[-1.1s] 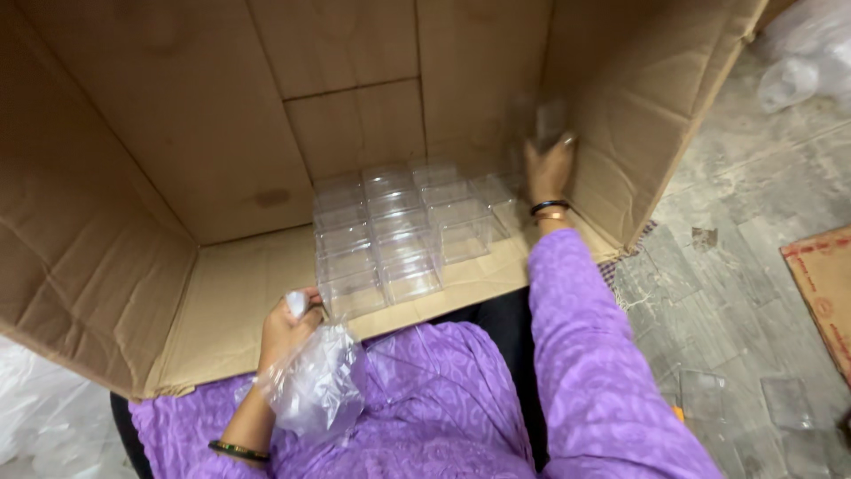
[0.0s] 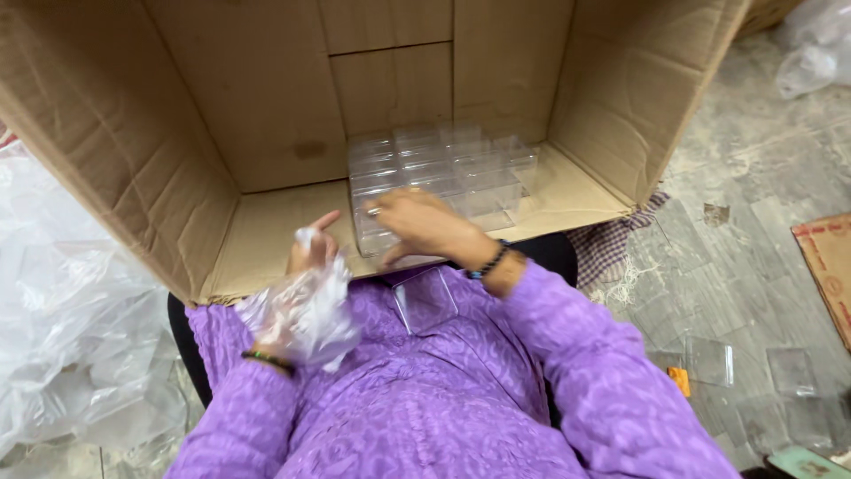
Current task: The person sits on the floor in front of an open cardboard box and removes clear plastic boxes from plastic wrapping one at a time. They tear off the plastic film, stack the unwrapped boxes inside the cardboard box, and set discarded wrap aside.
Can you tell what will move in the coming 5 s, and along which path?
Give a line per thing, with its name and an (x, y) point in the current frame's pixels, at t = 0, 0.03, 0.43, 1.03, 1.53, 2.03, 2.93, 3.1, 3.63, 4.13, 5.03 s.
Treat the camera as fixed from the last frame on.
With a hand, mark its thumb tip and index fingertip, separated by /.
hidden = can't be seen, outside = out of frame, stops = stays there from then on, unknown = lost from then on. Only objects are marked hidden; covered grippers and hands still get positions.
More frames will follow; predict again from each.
crumpled clear plastic wrap: (303, 317) (300, 317) (334, 329) (337, 328) (335, 333) (327, 339) (303, 325) (310, 363) (313, 329) (331, 308) (353, 353)
small white cloth: (307, 241) (310, 244) (344, 254) (346, 250) (341, 253) (332, 261) (294, 246) (313, 291) (341, 287) (325, 280) (430, 309)
clear plastic box: (516, 166) (516, 166) (516, 166) (481, 220) (446, 233) stops
clear plastic box: hidden hidden hidden (516, 163) (516, 163) (502, 160) (492, 224) (505, 218) stops
clear plastic lid: (424, 301) (424, 301) (424, 301) (424, 301) (424, 301) (424, 301) (424, 301) (424, 301) (374, 280) (386, 298) (459, 328)
clear plastic box base: (791, 370) (791, 370) (791, 370) (791, 370) (791, 370) (791, 370) (791, 370) (791, 370) (791, 370) (780, 374) (563, 309)
left hand: (341, 238)/(338, 214) (347, 249)/(338, 216) (382, 261)/(350, 225) (381, 260)/(353, 227) (378, 259)/(352, 229) (370, 269)/(346, 255) (335, 250)/(313, 231) (355, 297)/(347, 280) (367, 301)/(355, 293) (353, 295)/(353, 301) (455, 323)/(455, 323)
right hand: (385, 268)/(367, 204) (380, 267)/(360, 205) (496, 135)/(537, 112) (530, 221)/(539, 199) (530, 188)/(539, 179) (492, 167)/(517, 133) (486, 231)/(536, 192) (530, 280)/(562, 265) (634, 309)/(640, 308) (746, 367)/(747, 358) (478, 365)/(501, 304)

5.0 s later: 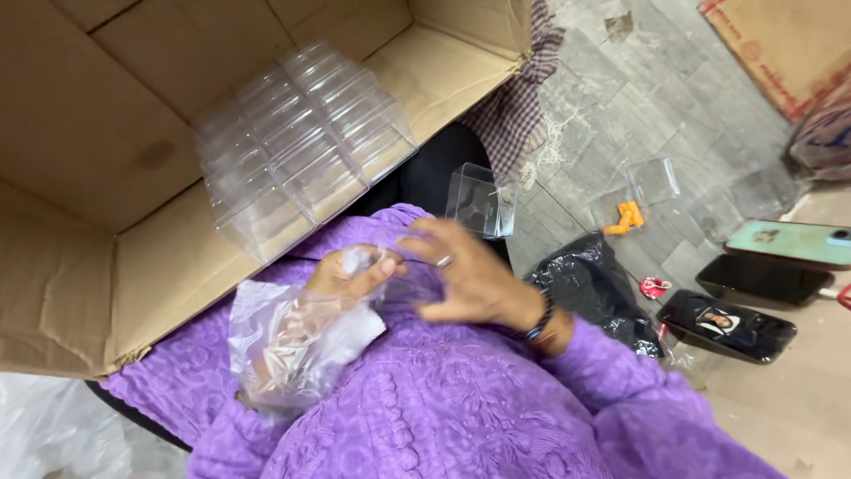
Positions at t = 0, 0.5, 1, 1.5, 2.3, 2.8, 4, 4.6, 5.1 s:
crumpled clear plastic wrap: (295, 343) (272, 386) (231, 440) (239, 458) (246, 454) (281, 429) (306, 342) (332, 313) (357, 318)
small white cloth: (356, 263) (276, 290) (208, 332) (213, 348) (228, 346) (233, 343) (308, 244) (318, 227) (360, 248)
clear plastic lid: (379, 273) (298, 284) (228, 314) (227, 332) (236, 335) (248, 327) (384, 210) (415, 199) (439, 190)
clear plastic box base: (480, 202) (421, 204) (267, 325) (244, 354) (212, 379) (215, 376) (353, 264) (383, 264) (383, 264)
left hand: (386, 265)/(389, 265) (329, 296)/(302, 247) (264, 346)/(207, 244) (295, 357)/(198, 267) (306, 366)/(216, 275) (304, 357)/(220, 272) (348, 247)/(326, 197) (347, 218)/(357, 190) (373, 234)/(386, 255)
right hand: (423, 295)/(415, 227) (428, 252)/(426, 169) (309, 340)/(268, 261) (318, 359)/(269, 278) (323, 360)/(275, 282) (326, 358)/(280, 280) (404, 260)/(397, 185) (383, 212)/(378, 202) (419, 203)/(420, 219)

